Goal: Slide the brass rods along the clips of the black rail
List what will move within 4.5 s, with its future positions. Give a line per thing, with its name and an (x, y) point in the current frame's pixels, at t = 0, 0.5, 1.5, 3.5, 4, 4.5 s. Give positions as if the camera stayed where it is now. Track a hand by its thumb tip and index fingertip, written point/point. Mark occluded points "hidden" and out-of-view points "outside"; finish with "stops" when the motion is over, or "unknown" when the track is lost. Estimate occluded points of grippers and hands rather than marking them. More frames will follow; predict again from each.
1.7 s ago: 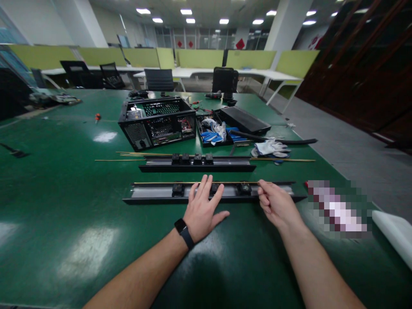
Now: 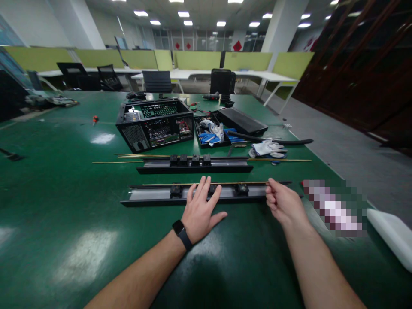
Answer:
thin brass rod: (217, 184) (222, 183) (232, 183) (262, 182) hidden hidden
right hand: (266, 177)/(270, 184) (269, 177)/(273, 183) (270, 179)/(272, 183) (288, 180)/(289, 183) unknown

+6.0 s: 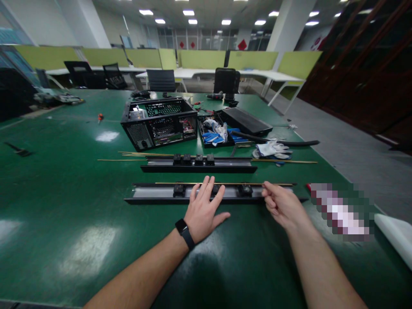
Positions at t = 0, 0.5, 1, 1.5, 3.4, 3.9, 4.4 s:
thin brass rod: (226, 184) (220, 183) (213, 183) (210, 183) hidden hidden (251, 183)

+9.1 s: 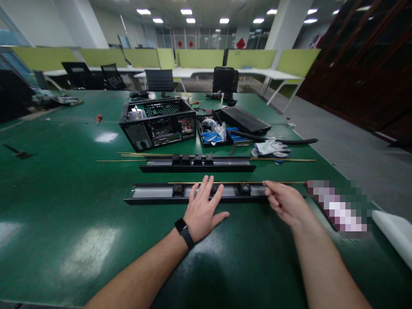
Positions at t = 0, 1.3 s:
thin brass rod: (238, 183) (216, 182)

